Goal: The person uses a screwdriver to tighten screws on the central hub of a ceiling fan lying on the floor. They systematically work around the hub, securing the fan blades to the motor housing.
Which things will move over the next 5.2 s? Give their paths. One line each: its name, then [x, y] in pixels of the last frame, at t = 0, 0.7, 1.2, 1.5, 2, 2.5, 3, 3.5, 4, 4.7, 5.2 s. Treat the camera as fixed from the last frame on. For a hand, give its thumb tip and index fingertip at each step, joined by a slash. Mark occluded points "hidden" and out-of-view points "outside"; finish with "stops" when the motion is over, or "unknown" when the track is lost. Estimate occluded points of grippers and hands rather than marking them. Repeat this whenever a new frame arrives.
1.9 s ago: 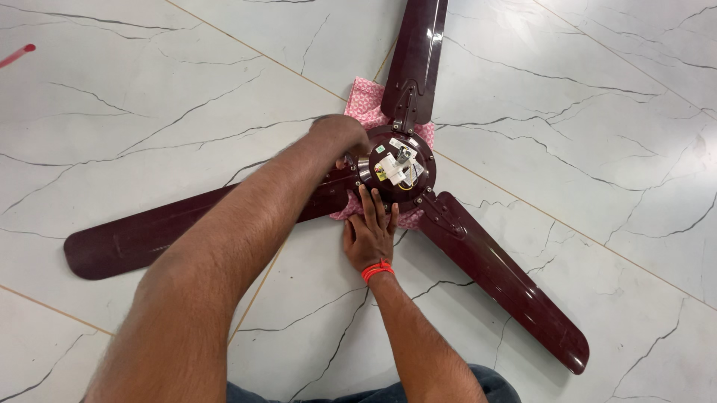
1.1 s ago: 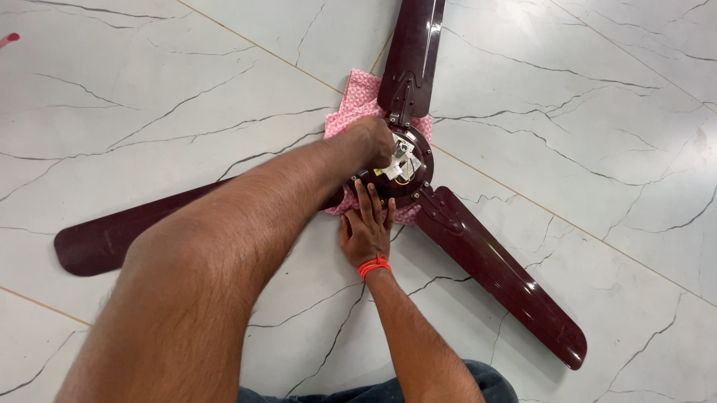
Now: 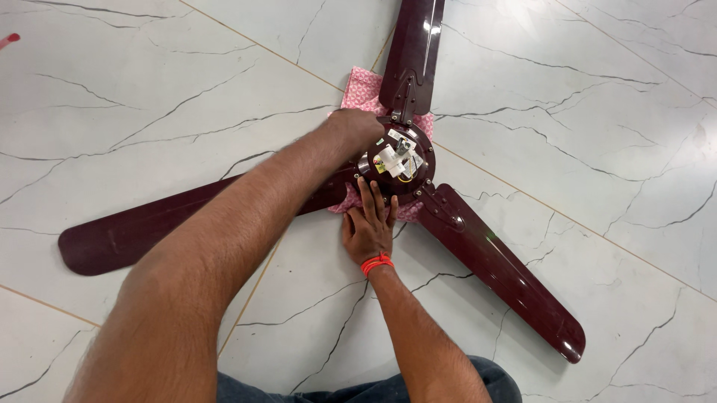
left hand: [357, 155]/[365, 148] [351, 162]/[365, 155] [369, 147]/[359, 134] [400, 116]/[389, 124] [410, 130]/[393, 128] [353, 165]/[350, 145] [351, 135]/[340, 137] [356, 153]/[347, 141] [364, 149]/[345, 139] [375, 141]/[369, 136] [385, 102]/[388, 132]

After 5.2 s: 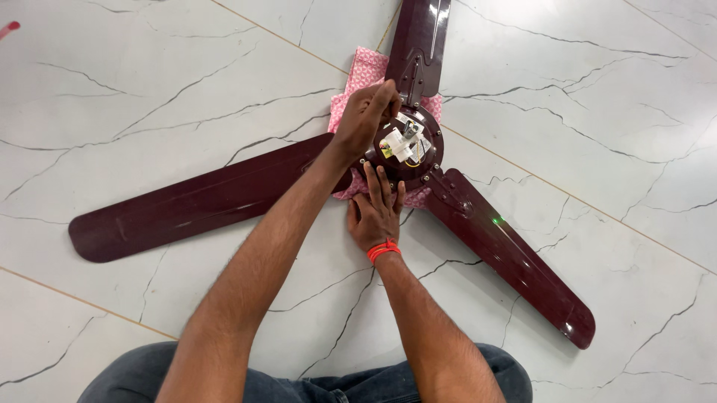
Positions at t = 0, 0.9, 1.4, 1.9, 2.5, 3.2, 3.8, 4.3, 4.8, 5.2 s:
screwdriver with clear and red handle: hidden hidden [359, 131] [345, 130] [344, 147] [343, 168] [377, 182] [456, 172] [466, 159] [464, 128]
left hand: [390, 83]/[392, 115] [387, 96]/[374, 126] [376, 113]/[373, 127] [343, 118]/[347, 102] [353, 132]/[369, 118] [337, 178]/[332, 171] [366, 202]/[369, 194] [400, 226]/[388, 174] [390, 218]/[383, 181] [389, 216]/[384, 179]
right hand: [352, 201]/[356, 205] [352, 202]/[355, 206] [352, 204]/[355, 206] [351, 204]/[355, 208] [351, 203]/[355, 207] [349, 201]/[354, 203] [367, 211]/[381, 203] [452, 174]/[467, 170] [468, 164]/[494, 149] [465, 128]/[485, 110]

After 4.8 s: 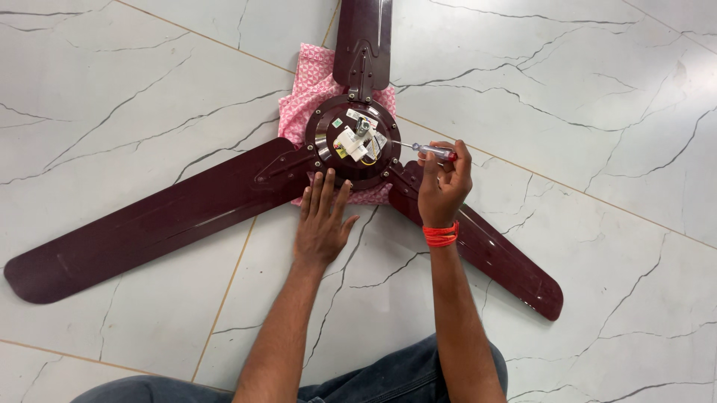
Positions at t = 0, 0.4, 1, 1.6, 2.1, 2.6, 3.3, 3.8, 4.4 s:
screwdriver with clear and red handle: [428, 149] [423, 117] [397, 73] [392, 72] [383, 74] [384, 74] [381, 77] stops
right hand: [430, 154]/[455, 136] [423, 117]/[441, 97] [395, 71]/[410, 45] [390, 68]/[402, 49] [387, 41]/[406, 74] [387, 45]/[401, 72] [382, 64]/[390, 73] [387, 72]/[384, 67] [384, 65]/[383, 70]

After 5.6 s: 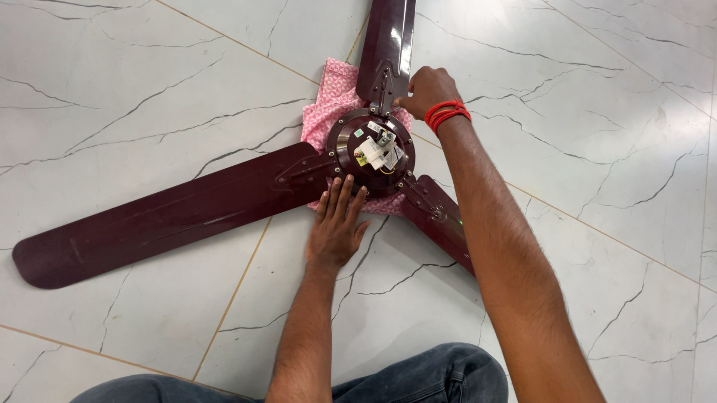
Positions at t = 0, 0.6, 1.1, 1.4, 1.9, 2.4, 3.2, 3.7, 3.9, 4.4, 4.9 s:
screwdriver with clear and red handle: [398, 104] [394, 98] [398, 99] [396, 100] [398, 101] [396, 101] [387, 107] [379, 107] stops
right hand: [401, 104]/[411, 97] [397, 102]/[396, 91] [401, 101]/[404, 91] [400, 108]/[405, 91] [397, 108]/[404, 99] [403, 112]/[404, 98] [403, 103]/[406, 112] [382, 102]/[387, 98] [380, 105]/[384, 95] [382, 107]/[399, 97] [396, 98]/[402, 103]

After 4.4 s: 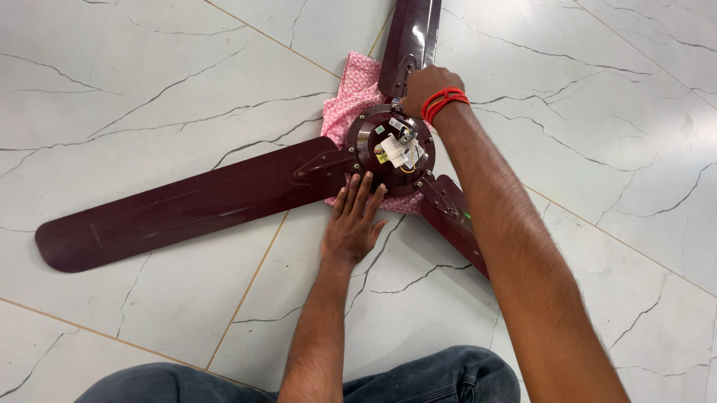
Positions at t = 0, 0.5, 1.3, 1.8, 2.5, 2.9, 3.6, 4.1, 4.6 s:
right hand: [402, 105]/[420, 96] [417, 97]/[422, 102] [417, 106]/[421, 100] [413, 102]/[423, 106] [413, 106]/[431, 104] [413, 108]/[425, 101] [407, 107]/[421, 97] [411, 108]/[423, 111] [413, 111]/[424, 107]

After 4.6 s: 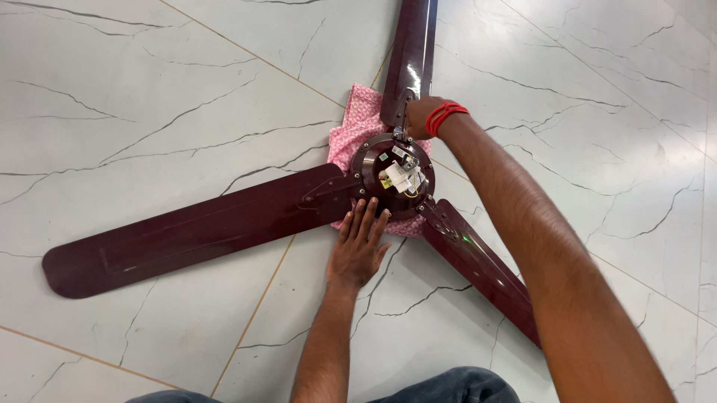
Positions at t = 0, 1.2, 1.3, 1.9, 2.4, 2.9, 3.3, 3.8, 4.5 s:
right hand: [410, 135]/[421, 131] [418, 131]/[423, 128] [417, 132]/[428, 126] [413, 136]/[433, 144] [413, 133]/[430, 136] [411, 128]/[421, 118] [414, 127]/[423, 120] [414, 132]/[424, 125] [411, 130]/[435, 133]

